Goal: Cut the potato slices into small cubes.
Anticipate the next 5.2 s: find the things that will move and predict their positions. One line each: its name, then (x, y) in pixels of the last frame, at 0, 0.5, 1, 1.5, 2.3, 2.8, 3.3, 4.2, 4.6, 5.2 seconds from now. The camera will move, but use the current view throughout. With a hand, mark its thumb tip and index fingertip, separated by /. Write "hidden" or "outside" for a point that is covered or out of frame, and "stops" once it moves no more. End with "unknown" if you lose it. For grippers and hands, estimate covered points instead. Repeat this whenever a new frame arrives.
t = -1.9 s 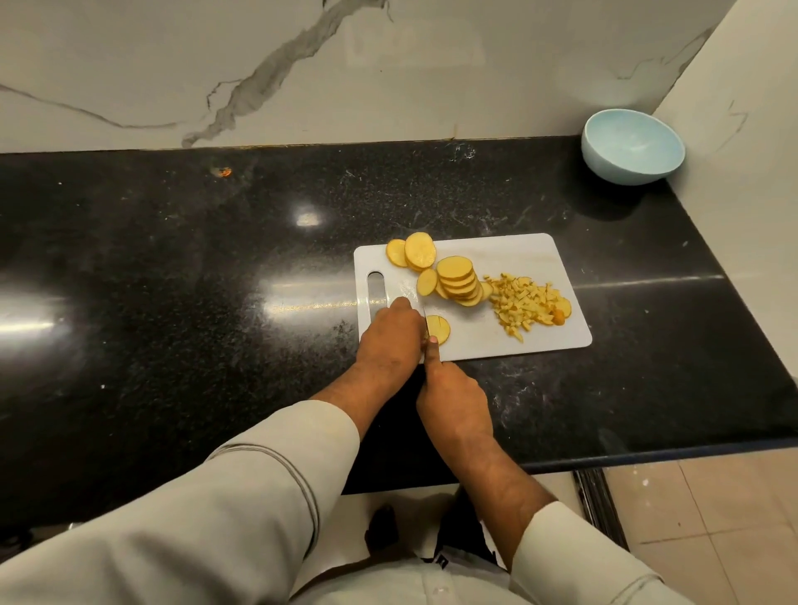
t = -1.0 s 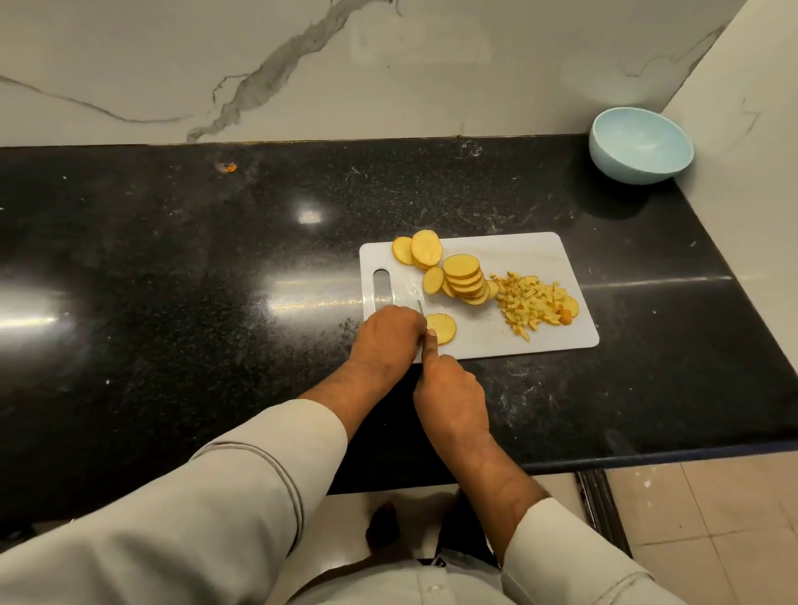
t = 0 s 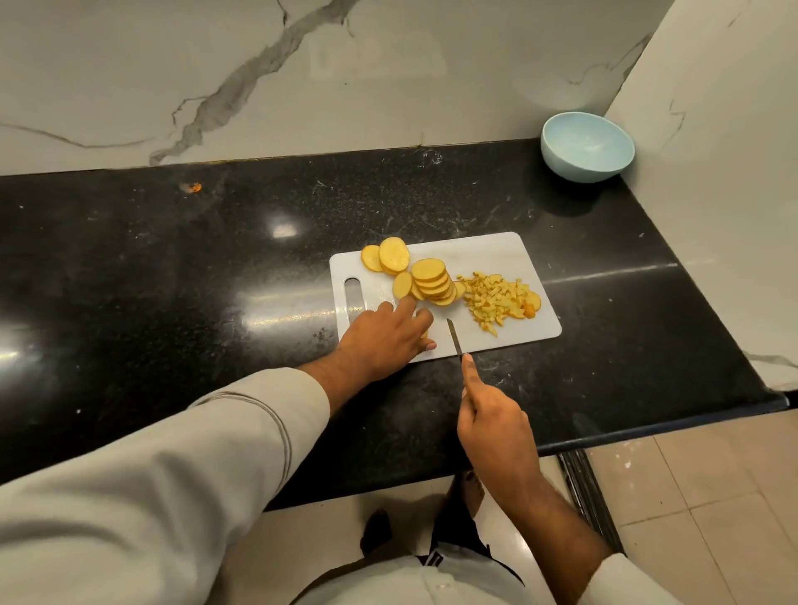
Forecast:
small kitchen knife: (458, 344) (454, 336) (440, 335) (436, 340) (439, 348) (434, 341) (430, 336) (440, 333) (436, 331) (434, 329)
left hand: (429, 343)/(417, 317) (428, 324)/(399, 306) (430, 335)/(395, 305) (409, 358)/(419, 317) (409, 347)/(391, 327) (410, 343)/(391, 334) (414, 339)/(401, 356) (418, 341)/(399, 326) (415, 338)/(400, 339) (424, 351)/(414, 299)
right hand: (465, 389)/(468, 347) (469, 374)/(466, 332) (451, 372)/(450, 333) (442, 379)/(447, 339) (446, 389)/(452, 351) (431, 386)/(445, 344) (425, 384)/(440, 340) (444, 376)/(451, 331) stops

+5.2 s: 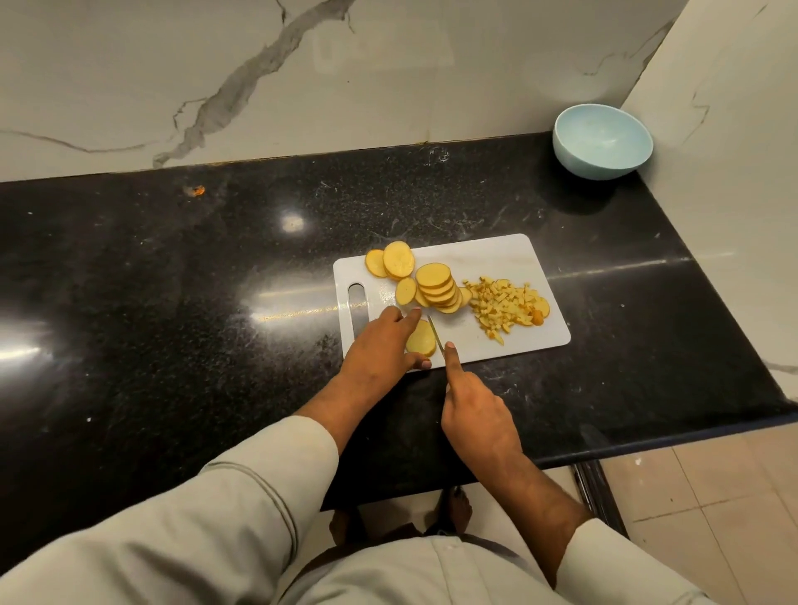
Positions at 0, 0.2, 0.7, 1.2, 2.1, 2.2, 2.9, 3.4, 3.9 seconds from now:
small kitchen knife: (439, 338) (433, 333) (426, 329) (444, 378) (418, 329) (423, 343) (415, 333) (416, 343) (417, 354)
left hand: (428, 360)/(418, 306) (428, 352)/(416, 318) (413, 338)/(410, 325) (427, 351)/(413, 326) (405, 325)/(402, 328) (410, 335)/(401, 331) (403, 338)/(401, 354) (400, 334)/(402, 338) (392, 344)/(392, 341)
right hand: (449, 386)/(453, 337) (442, 377)/(446, 334) (438, 382)/(436, 329) (461, 435)/(462, 379) (432, 384)/(427, 329) (438, 403)/(433, 345) (428, 387)/(427, 332) (429, 398)/(424, 341) (436, 407)/(432, 352)

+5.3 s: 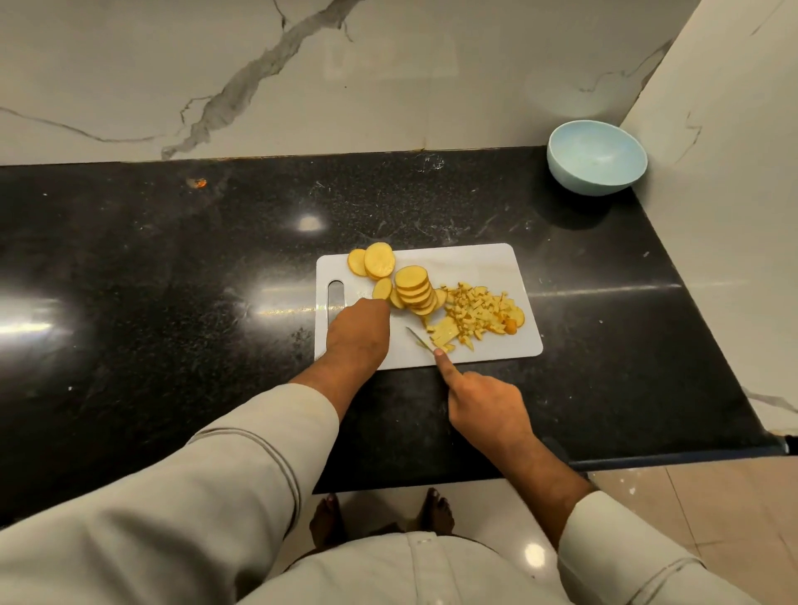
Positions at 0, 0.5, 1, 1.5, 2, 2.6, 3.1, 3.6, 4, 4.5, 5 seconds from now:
small kitchen knife: (425, 344) (447, 331) (413, 338) (397, 337) (399, 337) (391, 332) (392, 333) (396, 347) (405, 366) (384, 318) (394, 369)
small thick potato slice: (382, 291) (382, 291) (378, 285) (377, 330) (380, 342) (389, 331) stops
left hand: (375, 322)/(375, 318) (377, 324)/(370, 318) (369, 291)/(363, 309) (372, 340)/(369, 310) (383, 354)/(382, 320) (384, 330)/(376, 319) (386, 329)/(379, 319) (387, 330)/(374, 316) (385, 325)/(372, 324) (379, 318)/(367, 327) (381, 319)/(366, 327)
right hand: (450, 383)/(439, 338) (473, 363)/(459, 321) (432, 379)/(427, 333) (410, 371)/(412, 327) (412, 377)/(415, 331) (396, 375)/(397, 328) (398, 374)/(399, 327) (407, 395)/(404, 343) (418, 416)/(418, 365) (393, 365)/(393, 314) (402, 425)/(401, 371)

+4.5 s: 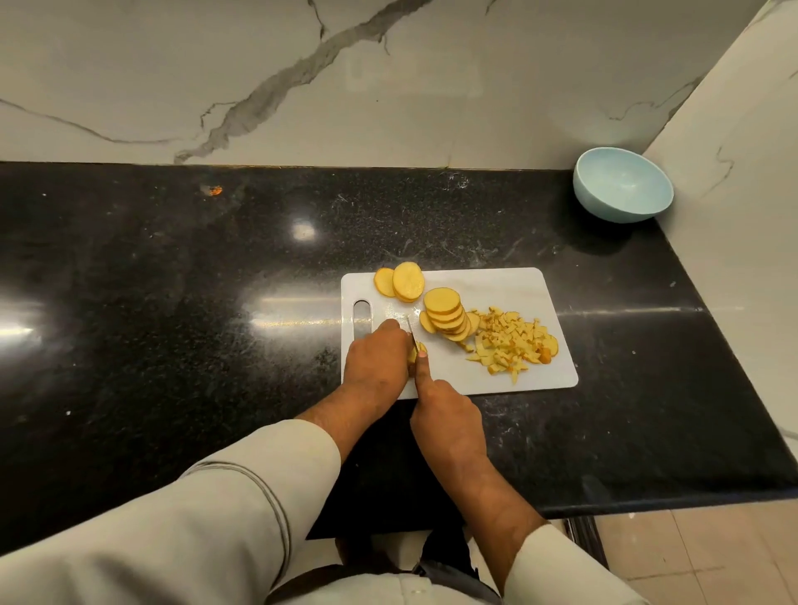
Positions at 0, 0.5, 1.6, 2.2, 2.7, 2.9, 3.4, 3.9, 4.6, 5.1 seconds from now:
small kitchen knife: (415, 343) (427, 399) (409, 340) (433, 393) (409, 359) (409, 357) (407, 356) (407, 353) (407, 357) (412, 367)
left hand: (410, 343)/(399, 353) (411, 344)/(398, 353) (401, 352)/(398, 363) (402, 354)/(399, 358) (398, 350)/(398, 345) (395, 352)/(405, 355) (399, 352)/(406, 349) (401, 348)/(402, 345) (408, 349)/(434, 337) (413, 355)/(424, 355)
right hand: (425, 394)/(426, 339) (436, 460)/(435, 402) (419, 392)/(417, 339) (448, 450)/(448, 394) (420, 408)/(421, 352) (420, 408)/(422, 353) (418, 410)/(420, 354) (418, 412)/(416, 354) (415, 394)/(413, 346) (424, 418)/(421, 364)

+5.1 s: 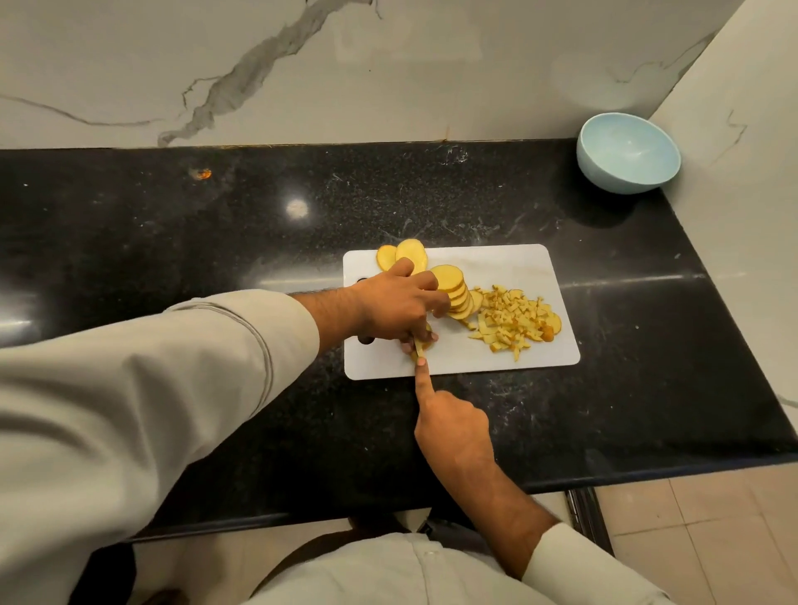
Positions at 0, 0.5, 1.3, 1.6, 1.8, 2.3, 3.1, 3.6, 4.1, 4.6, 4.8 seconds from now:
small kitchen knife: (416, 351) (409, 338) (450, 355) (445, 345) (436, 339) (457, 354) (455, 352) (458, 353) (451, 353) (437, 355) (439, 353)
small thick potato slice: (421, 343) (419, 332) (414, 330) (415, 331) (416, 334) (418, 331) (413, 330) (425, 339) (412, 340) stops
left hand: (417, 339)/(428, 338) (400, 338)/(408, 335) (398, 335)/(404, 304) (399, 331)/(402, 314) (402, 331)/(408, 315) (437, 345)/(413, 314) (436, 338)/(406, 303) (442, 338)/(419, 315) (407, 355)/(409, 322) (420, 352)/(405, 339) (419, 354)/(406, 317)
right hand: (430, 401)/(425, 347) (419, 370)/(414, 329) (460, 397)/(462, 356) (457, 379)/(457, 340) (449, 375)/(447, 333) (471, 391)/(471, 350) (465, 387)/(467, 349) (466, 390)/(469, 352) (460, 393)/(462, 351) (444, 395)/(444, 352) (448, 394)/(449, 350)

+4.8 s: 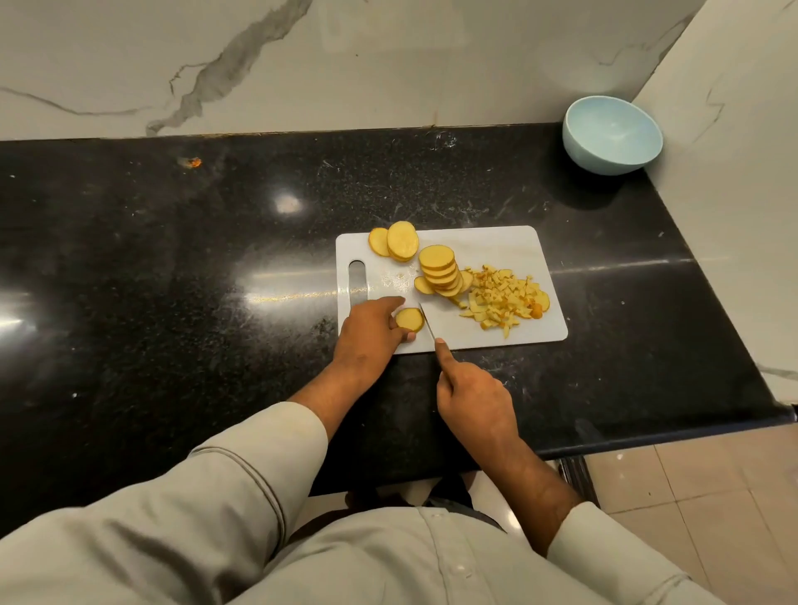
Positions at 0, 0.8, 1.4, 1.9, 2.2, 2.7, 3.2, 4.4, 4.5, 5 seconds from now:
small kitchen knife: (431, 331) (421, 324) (422, 334) (424, 321) (410, 311) (420, 346) (412, 318) (408, 322) (404, 319) (402, 311)
left hand: (413, 333)/(399, 298) (411, 324)/(399, 315) (410, 321)/(399, 317) (406, 318)/(399, 311) (404, 318)/(395, 322) (405, 316)/(397, 314) (397, 321)/(394, 326) (394, 318)/(398, 318) (392, 322)/(399, 320) (389, 319)/(392, 332)
right hand: (442, 370)/(441, 328) (427, 365)/(430, 323) (430, 383)/(429, 333) (433, 368)/(435, 321) (420, 354)/(420, 307) (428, 396)/(428, 346) (421, 366)/(422, 317) (418, 370)/(420, 321) (415, 366)/(416, 318) (411, 355)/(407, 308)

